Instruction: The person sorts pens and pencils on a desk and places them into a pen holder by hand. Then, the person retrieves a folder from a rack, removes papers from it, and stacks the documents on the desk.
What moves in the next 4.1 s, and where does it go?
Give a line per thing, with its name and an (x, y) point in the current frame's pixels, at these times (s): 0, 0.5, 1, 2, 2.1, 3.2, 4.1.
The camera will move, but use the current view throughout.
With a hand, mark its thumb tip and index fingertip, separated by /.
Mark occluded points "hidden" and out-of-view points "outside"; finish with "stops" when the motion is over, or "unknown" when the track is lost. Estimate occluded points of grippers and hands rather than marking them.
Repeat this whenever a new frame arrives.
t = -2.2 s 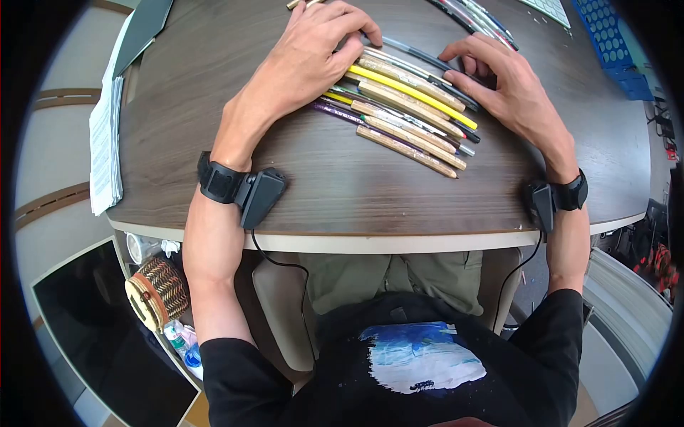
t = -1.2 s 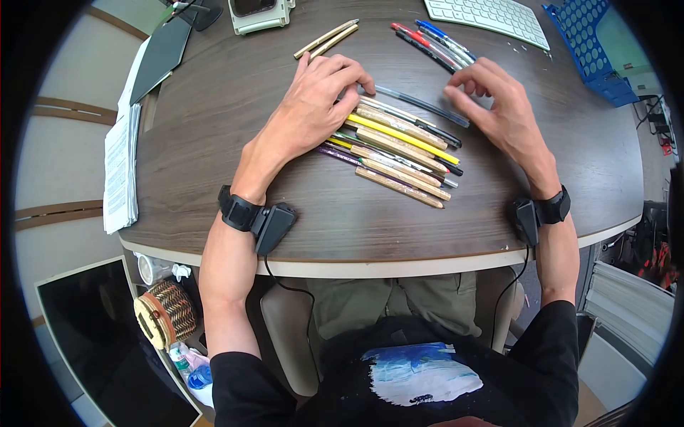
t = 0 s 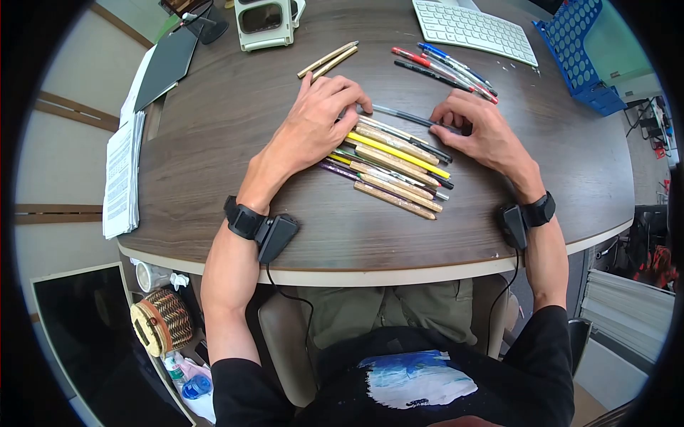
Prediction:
gray-blue gel pen: (415, 118) (431, 77) stops
white pen with black cap: (406, 136) (406, 136) (407, 133) (421, 81) stops
clear pen with black cap: hidden hidden hidden (387, 127) (387, 127) (412, 89) (417, 82)
blue-tipped wooden pencil: hidden (316, 77) (329, 65) stops
yellow-tipped wooden pencil: (395, 142) (395, 142) (395, 142) (397, 118) (391, 108) (337, 69) (337, 69)
left hand: (350, 109)/(359, 110) (360, 112)/(366, 109) (363, 112)/(366, 113) (358, 112)/(365, 113) (355, 110)/(362, 110) (356, 118)/(366, 117) (358, 130)/(363, 138)
right hand: (438, 132)/(440, 122) (437, 129)/(445, 124) (439, 156)/(445, 148) (438, 127)/(443, 119) (437, 130)/(443, 123) (454, 114)/(453, 102) (429, 135)/(433, 126)

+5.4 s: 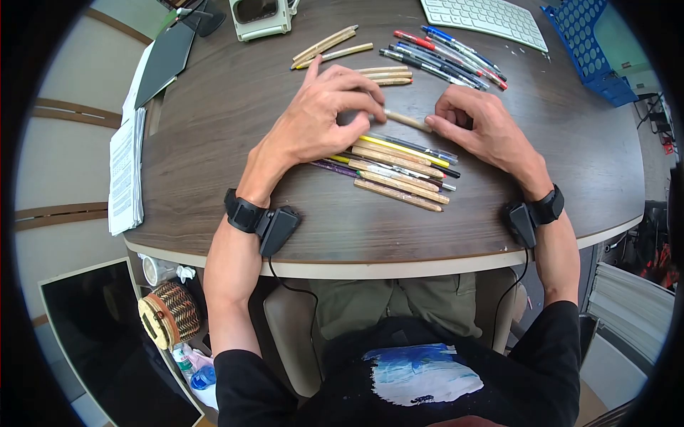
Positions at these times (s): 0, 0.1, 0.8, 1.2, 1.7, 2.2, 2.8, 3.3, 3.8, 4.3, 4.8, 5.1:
blue-tipped gel pen: (408, 144) (408, 144) (399, 142) (401, 141) (411, 105) (434, 70) (437, 74) (434, 81) (429, 83) (430, 81) (431, 81) (441, 72)
pair of wooden pencils: (376, 76) (377, 76) (347, 61) (339, 52) (328, 57) stops
red-tipped wooden pencil: (398, 116) (396, 108) (351, 64) (342, 56) (335, 59) stops
left hand: (357, 119)/(374, 121) (358, 113)/(372, 113) (339, 86)/(344, 80) (339, 82)/(343, 71) (350, 90)/(360, 86) (354, 92)/(363, 90) stops
right hand: (431, 124)/(445, 120) (432, 126)/(447, 122) (434, 149)/(443, 133) (436, 147)/(442, 132) (443, 125)/(446, 113) (460, 89)/(467, 74) (460, 87)/(464, 56) (457, 93)/(458, 70) (453, 95)/(458, 64) (449, 99)/(451, 61) (447, 100)/(438, 73) (462, 86)/(449, 70)

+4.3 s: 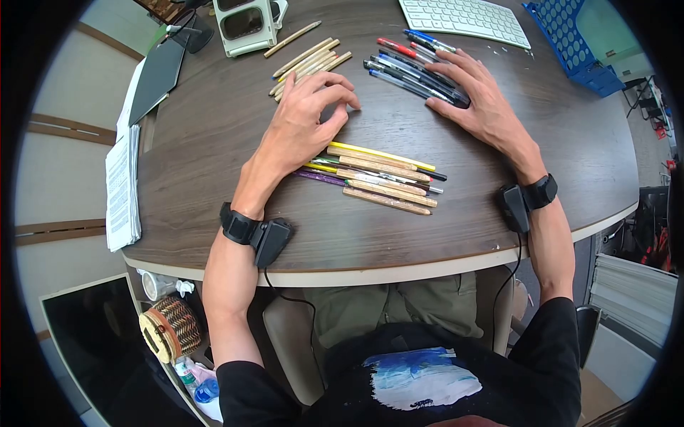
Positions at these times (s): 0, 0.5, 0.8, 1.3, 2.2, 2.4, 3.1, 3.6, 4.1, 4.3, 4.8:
blue-tipped gel pen: (413, 88) (414, 87) (423, 78) (440, 77) stops
red pen: (420, 58) (420, 56) (425, 53) (445, 53) (445, 53) (445, 53) hidden hidden hidden hidden hidden
short wooden pencil: (372, 158) (372, 158) (372, 158) (375, 157) (371, 135) (372, 139) (367, 129) (369, 124) (340, 97) (335, 88) (325, 81)
short wooden pencil: (385, 169) (385, 169) (385, 169) (385, 169) (385, 145) (385, 147) (380, 135) (378, 130) (368, 105) (362, 106) (333, 84)
long yellow pencil: (379, 154) (379, 154) (379, 154) (379, 154) (378, 139) (381, 142) (370, 132) (377, 134) (373, 130) stops
left hand: (340, 109)/(350, 108) (340, 108)/(350, 108) (343, 112)/(353, 110) (367, 144)/(369, 128) (365, 147)/(364, 134) (364, 148)/(365, 134) (365, 139)/(365, 123) (365, 140)/(366, 121) (343, 106)/(337, 90) (346, 109)/(342, 96) (328, 97)/(331, 88)
right hand: (432, 104)/(432, 66) (430, 105)/(419, 79) (444, 90)/(430, 75) (437, 96)/(434, 80) (410, 146)/(420, 135) (410, 148)/(419, 137) (415, 139)/(419, 131) (409, 136)/(411, 122) (416, 138)/(422, 119) (415, 143)/(422, 132) (417, 168)/(420, 155)

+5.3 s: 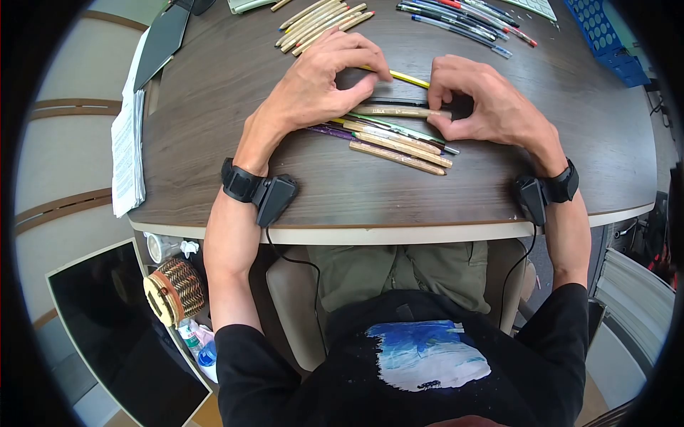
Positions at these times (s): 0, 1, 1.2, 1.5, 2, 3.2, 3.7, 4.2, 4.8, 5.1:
short wooden pencil: (402, 111) (404, 48) (389, 33) (371, 23) stops
bunch of wooden pencils: (401, 148) (401, 148) (401, 148) (401, 148) (402, 139) (398, 127) (396, 117) (397, 118) (423, 47) (418, 57)
purple pencil: (343, 135) (343, 135) (343, 135) (343, 135) (343, 135) (352, 145) (354, 169) stops
yellow pencil: (331, 119) (331, 119) (331, 119) (331, 119) (331, 119) (365, 113) (368, 106) (385, 104) stops
green pencil: (387, 125) (387, 125) (387, 125) (387, 125) (371, 113) (399, 89) stops
left hand: (370, 81)/(381, 79) (376, 76)/(380, 62) (373, 70)/(377, 54) (355, 54)/(356, 43) (354, 53)/(355, 44) (354, 54)/(357, 46) (352, 54)/(356, 44) (352, 54)/(357, 43) (356, 48)/(361, 35) (370, 62)/(376, 48)
right hand: (439, 118)/(444, 105) (440, 67)/(440, 56) (434, 86)/(440, 76) (423, 142)/(439, 119) (420, 163)/(421, 121) (424, 137)/(421, 116) (418, 131)/(419, 111) (424, 119)/(424, 105) (446, 61)/(443, 46) (441, 65)/(435, 47)

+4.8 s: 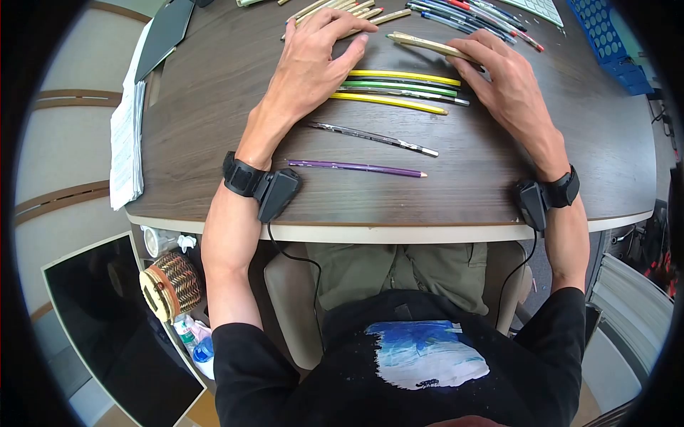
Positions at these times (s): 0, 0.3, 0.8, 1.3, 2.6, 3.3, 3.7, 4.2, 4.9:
bunch of wooden pencils: (433, 46) (427, 56) stops
left hand: (365, 43)/(370, 31) (378, 59)/(385, 45) (385, 69)/(394, 56) (386, 76)/(392, 65) (385, 73)/(391, 62) stops
right hand: (455, 61)/(452, 46) (451, 65)/(445, 46) (446, 73)/(457, 62) (450, 67)/(451, 60) (446, 73)/(444, 59) stops

